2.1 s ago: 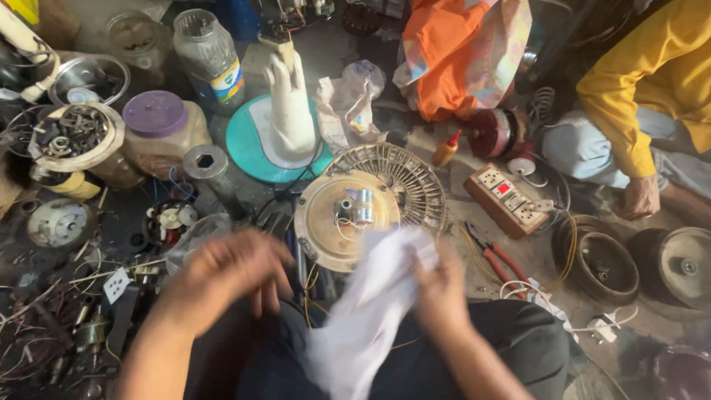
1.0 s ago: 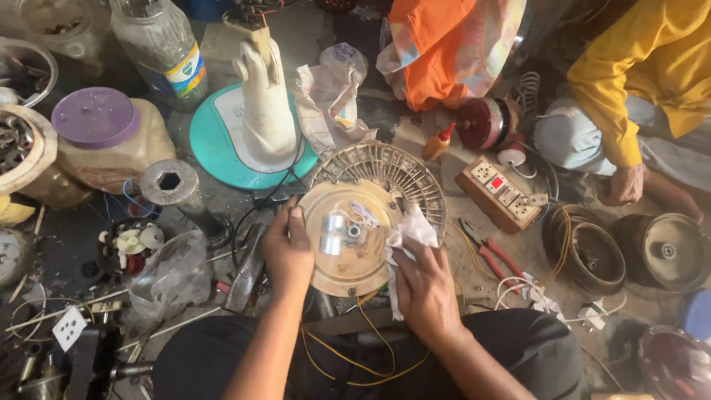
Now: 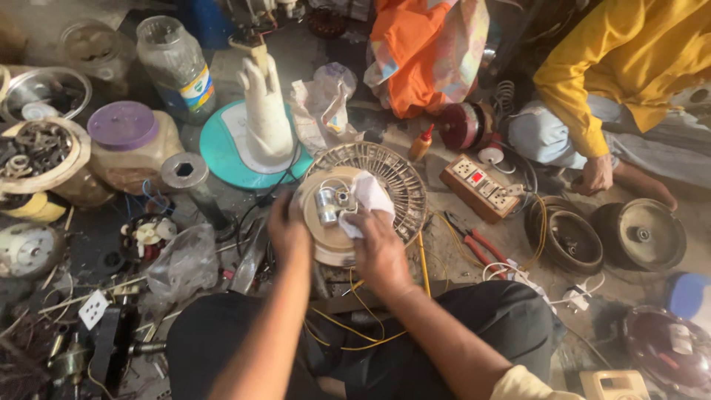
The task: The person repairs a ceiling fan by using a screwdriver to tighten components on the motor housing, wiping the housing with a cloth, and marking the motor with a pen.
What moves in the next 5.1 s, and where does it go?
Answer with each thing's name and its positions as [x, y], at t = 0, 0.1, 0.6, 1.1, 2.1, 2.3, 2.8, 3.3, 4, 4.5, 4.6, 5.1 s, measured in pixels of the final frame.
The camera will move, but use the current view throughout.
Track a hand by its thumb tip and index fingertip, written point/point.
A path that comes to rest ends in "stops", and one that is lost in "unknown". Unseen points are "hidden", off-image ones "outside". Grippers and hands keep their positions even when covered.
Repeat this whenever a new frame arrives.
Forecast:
round beige ceiling fan motor housing: [339, 213] [334, 210] [338, 216] [331, 219] [339, 207] [348, 220] [360, 190] [378, 161] [381, 155] [359, 188] [351, 182] [379, 165]
white wiping cloth: [369, 200] [366, 197] [367, 203] [359, 213] [340, 235] [396, 195] [372, 131] [371, 156] [377, 119] [365, 127] [372, 136] [383, 160]
left hand: [297, 203]/[290, 194] [294, 222]/[276, 211] [290, 215]/[285, 202] [286, 207]/[279, 196] [288, 215]/[284, 200] [298, 208]/[297, 198] [342, 201]/[347, 208] [350, 139]/[347, 119] [396, 142]/[391, 135] [350, 143]/[345, 127] [346, 144]/[335, 123] [363, 136]/[359, 122]
right hand: [359, 238]/[349, 218] [357, 238]/[349, 216] [362, 217]/[363, 191] [359, 232]/[370, 202] [360, 275]/[344, 245] [402, 211]/[406, 211] [387, 139]/[375, 137] [361, 204]/[365, 171] [389, 168]/[380, 157] [365, 127]/[365, 131] [370, 138]/[378, 139] [369, 203]/[375, 195]

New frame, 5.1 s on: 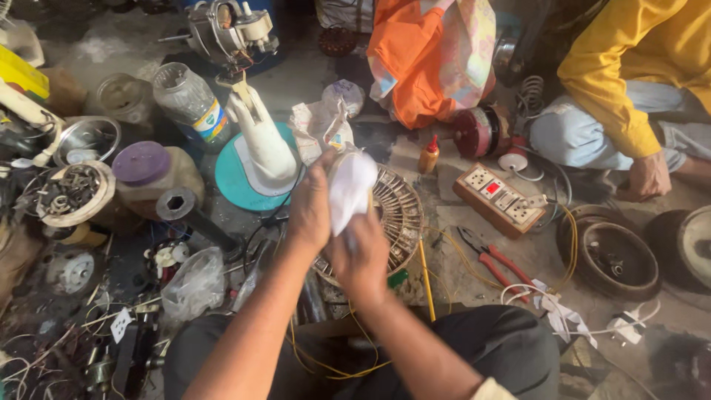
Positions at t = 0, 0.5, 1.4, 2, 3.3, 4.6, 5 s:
round beige ceiling fan motor housing: [342, 194] [343, 203] [335, 205] [338, 207] [362, 231] [322, 234] [346, 228]
white wiping cloth: [350, 189] [359, 230] [373, 177] [377, 202] [341, 182] [328, 267] [372, 258]
left hand: [316, 169]/[328, 153] [333, 171]/[330, 158] [301, 170]/[307, 165] [307, 175]/[306, 169] [357, 250]/[329, 220] [270, 242]/[295, 225] [298, 222]/[315, 213]
right hand: [340, 232]/[342, 224] [362, 242]/[367, 233] [354, 211]/[374, 188] [357, 232]/[375, 214] [390, 184]/[367, 181] [318, 339]/[316, 284] [357, 246]/[364, 219]

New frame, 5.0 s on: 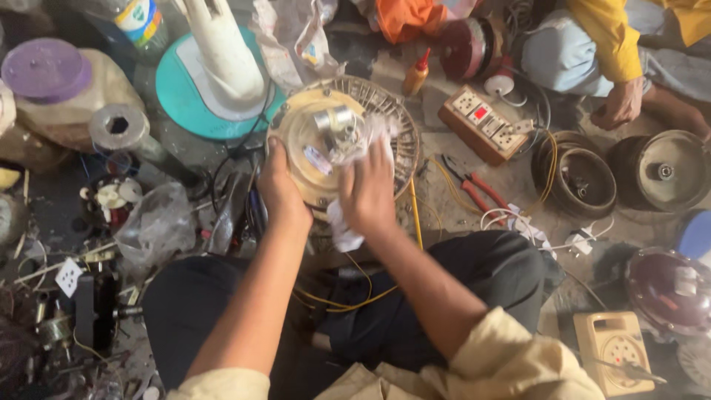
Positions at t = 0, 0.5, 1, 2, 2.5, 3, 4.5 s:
round beige ceiling fan motor housing: [322, 148] [320, 144] [297, 158] [292, 145] [304, 149] [318, 149] [318, 149]
white wiping cloth: [361, 178] [303, 173] [260, 102] [328, 167] [328, 240] [343, 245] [351, 254]
left hand: [269, 138]/[287, 130] [277, 148]/[299, 151] [260, 132]/[244, 106] [287, 169]/[245, 134] [300, 149]/[267, 120] [268, 196]/[258, 190] [278, 211]/[254, 198]
right hand: [342, 165]/[351, 134] [315, 203]/[299, 184] [339, 186]/[368, 145] [348, 130]/[366, 105] [323, 262]/[309, 237] [337, 306]/[333, 290] [348, 285]/[343, 278]

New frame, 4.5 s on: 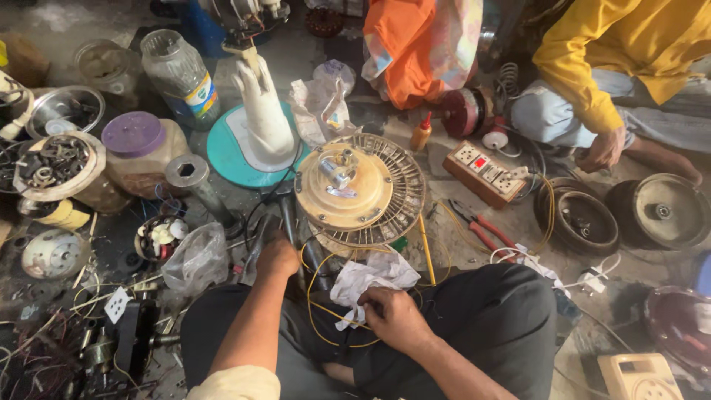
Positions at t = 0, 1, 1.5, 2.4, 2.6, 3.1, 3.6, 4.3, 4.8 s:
round beige ceiling fan motor housing: [343, 186] [343, 186] [330, 187] [322, 187] stops
white wiping cloth: [370, 281] [355, 287] stops
black marker pen with blue tip: hidden [416, 178] [418, 173] [383, 191] stops
left hand: [300, 250]/[278, 239] [237, 154]/[248, 151] [282, 189]/[278, 176] [276, 189]/[272, 174] stops
right hand: [368, 310]/[363, 304] [413, 197]/[409, 172] [419, 166]/[406, 172] [348, 196]/[353, 192] [347, 193]/[351, 189] [345, 191]/[349, 188] [348, 192]/[352, 190] stops

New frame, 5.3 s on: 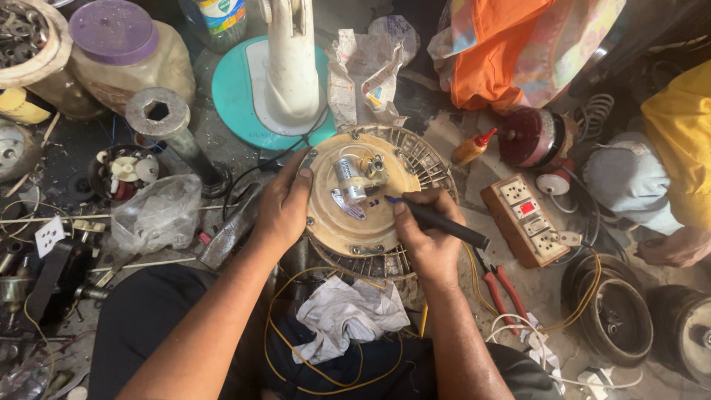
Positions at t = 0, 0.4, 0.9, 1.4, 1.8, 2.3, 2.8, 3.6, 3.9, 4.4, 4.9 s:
black marker pen with blue tip: [438, 221] [433, 221] [436, 221] [455, 215] [444, 218] [442, 218] [444, 217] [444, 223] [439, 221] [444, 220] [447, 225]
left hand: [305, 171]/[310, 148] [306, 171]/[311, 148] [306, 170]/[312, 147] [309, 166]/[316, 149] [319, 156]/[324, 143] stops
right hand: [400, 205]/[409, 202] [394, 207]/[402, 202] [397, 205]/[404, 204] [424, 196]/[431, 195] [407, 204]/[413, 203] [405, 203]/[411, 204] [409, 199]/[415, 200] [406, 213]/[412, 211] [400, 214]/[405, 212] [402, 212]/[409, 211] [404, 214]/[413, 214]

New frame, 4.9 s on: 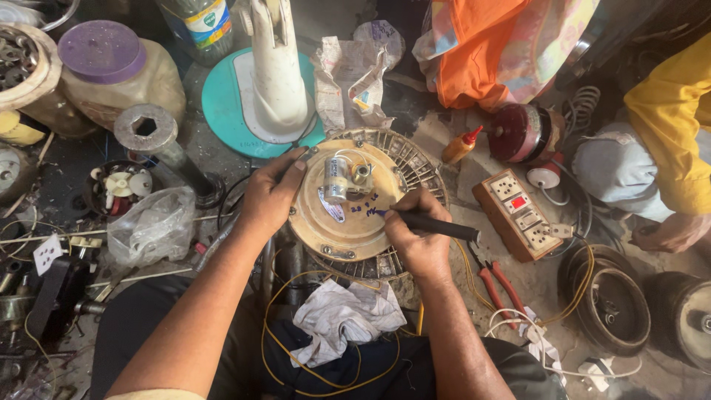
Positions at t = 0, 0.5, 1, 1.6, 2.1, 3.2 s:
black marker pen with blue tip: [431, 224] [440, 222] [404, 237] [407, 237] [434, 216] [425, 214]
blue marker cap: hidden hidden [311, 200] [339, 214] [276, 201] [333, 213]
left hand: [301, 166]/[305, 151] [263, 167]/[266, 151] [306, 185]/[301, 179] [332, 206]/[332, 196] [256, 182]/[263, 198] [326, 215]/[327, 210]
right hand: [389, 216]/[398, 215] [406, 206]/[412, 208] [366, 229]/[373, 213] [367, 229]/[373, 210] [405, 201]/[412, 203] [391, 207]/[399, 205]

